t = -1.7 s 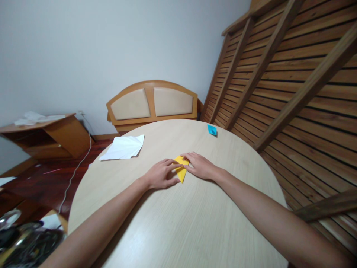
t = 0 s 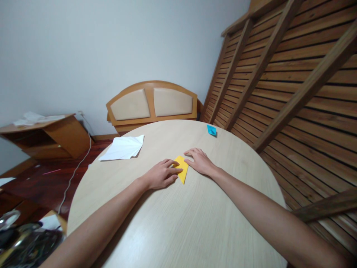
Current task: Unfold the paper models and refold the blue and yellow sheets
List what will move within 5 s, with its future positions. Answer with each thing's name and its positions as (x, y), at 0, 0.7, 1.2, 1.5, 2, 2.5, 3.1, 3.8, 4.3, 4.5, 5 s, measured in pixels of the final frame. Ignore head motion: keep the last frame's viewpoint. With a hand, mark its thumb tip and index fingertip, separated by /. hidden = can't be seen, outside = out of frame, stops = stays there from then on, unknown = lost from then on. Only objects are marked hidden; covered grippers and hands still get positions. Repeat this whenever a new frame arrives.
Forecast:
left hand: (177, 177)/(184, 171) (178, 174)/(180, 170) (178, 174)/(181, 162) (177, 170)/(179, 161) (175, 166)/(176, 160) (174, 166)/(176, 161) (172, 166)/(175, 162) (175, 174)/(174, 172) (174, 173)/(172, 171) (174, 169)/(172, 170) (172, 165)/(172, 165)
right hand: (185, 160)/(184, 155) (183, 168)/(179, 164) (181, 168)/(180, 165) (180, 168)/(179, 164) (182, 168)/(181, 164) (183, 168)/(182, 165) (188, 169)/(183, 167) (189, 168)/(187, 168) (191, 166)/(189, 165) stops

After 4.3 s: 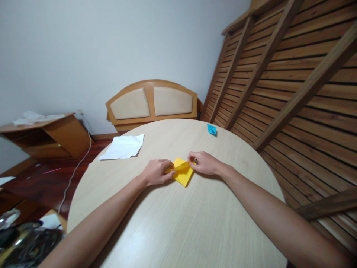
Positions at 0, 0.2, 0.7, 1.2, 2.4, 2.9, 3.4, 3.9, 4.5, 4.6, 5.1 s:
left hand: (175, 172)/(173, 170) (174, 168)/(172, 169) (172, 164)/(172, 164) (171, 165)/(172, 160) (174, 161)/(173, 162) stops
right hand: (191, 165)/(189, 165) (191, 164)/(189, 164) (189, 164)/(187, 163) (189, 162)/(186, 162) (184, 158)/(185, 157) (183, 159)/(184, 159) (186, 164)/(184, 159) (186, 165)/(185, 163) (182, 162)/(183, 161) (182, 159)/(182, 161) (181, 160)/(178, 160)

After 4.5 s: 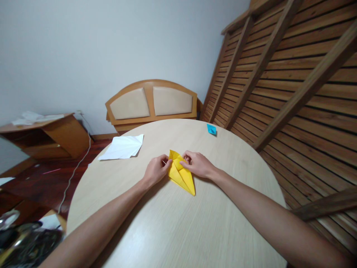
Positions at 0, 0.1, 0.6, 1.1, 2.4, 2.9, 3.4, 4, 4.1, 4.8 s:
folded yellow paper: (181, 173) (180, 173) (180, 175) (181, 178) (179, 177) (179, 166) stops
left hand: (171, 160)/(170, 165) (171, 160)/(170, 164) (172, 160)/(172, 163) (175, 161)/(175, 163) (173, 166)/(176, 164) (177, 172)/(181, 162) (176, 172)/(178, 163) (175, 170)/(179, 165) stops
right hand: (181, 163)/(182, 162) (181, 159)/(182, 162) (180, 160)/(178, 160) (178, 162)/(181, 165) (178, 181)/(177, 172) (180, 176)/(177, 169) (184, 169)/(180, 169) (186, 172)/(182, 168) (187, 172)/(182, 168) (188, 166)/(185, 167)

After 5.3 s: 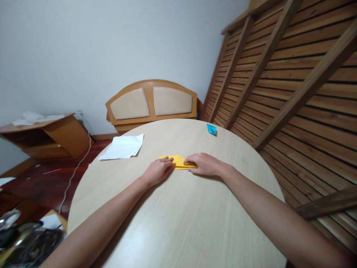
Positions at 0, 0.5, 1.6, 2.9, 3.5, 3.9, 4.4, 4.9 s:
folded yellow paper: (178, 162) (178, 161) (177, 161) (180, 167) (181, 173) stops
left hand: (174, 167)/(176, 167) (173, 168)/(175, 166) (169, 158)/(171, 154) (176, 170)/(179, 165) (177, 171)/(181, 167) (176, 170)/(180, 168) (178, 172)/(177, 171) (176, 175)/(175, 172)
right hand: (190, 169)/(183, 166) (190, 162)/(183, 162) (186, 157)/(182, 158) (189, 167)/(187, 165) (183, 171)/(180, 163) (185, 171)/(180, 167) (191, 171)/(186, 170) (192, 170)/(189, 170)

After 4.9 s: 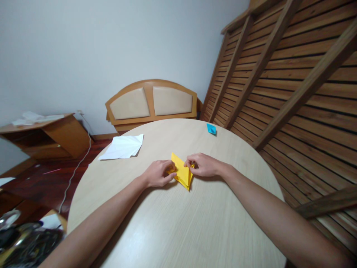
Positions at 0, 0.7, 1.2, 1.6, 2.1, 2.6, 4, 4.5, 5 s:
folded yellow paper: (182, 173) (182, 173) (180, 170) (181, 170) (182, 172) (178, 173) (180, 180) (179, 178) (177, 177)
left hand: (176, 175)/(175, 172) (174, 169)/(175, 169) (172, 163)/(170, 162) (175, 164)/(171, 165) (173, 163)/(175, 163) (172, 160)/(171, 160) (175, 163)/(174, 162) (171, 163)/(170, 163) (170, 163)/(169, 162)
right hand: (192, 169)/(188, 170) (191, 166)/(188, 165) (185, 161)/(187, 163) (184, 161)/(186, 163) (186, 165)/(186, 163) (182, 164)/(182, 160) (178, 163)/(182, 167) (178, 170)/(180, 170) (178, 185)/(177, 175)

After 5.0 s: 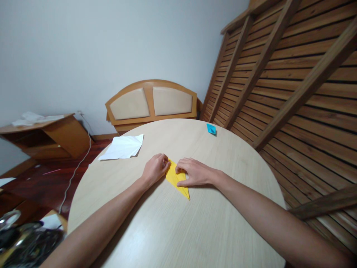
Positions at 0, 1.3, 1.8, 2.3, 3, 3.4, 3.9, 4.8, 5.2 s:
folded yellow paper: (176, 177) (171, 164) (175, 163) (178, 163) stops
left hand: (169, 163)/(169, 163) (166, 163)/(164, 153) (172, 168)/(175, 159) (173, 169)/(177, 162) (175, 171)/(175, 168) (174, 170)/(176, 167) (173, 170)/(176, 167) (172, 166)/(174, 166) (171, 166)/(178, 166)
right hand: (178, 186)/(177, 175) (176, 179)/(171, 165) (182, 171)/(174, 169) (189, 168)/(190, 170) (185, 168)/(184, 169) (186, 168)/(184, 169) (182, 169)/(183, 168) (184, 166)/(182, 166) (183, 166)/(177, 167)

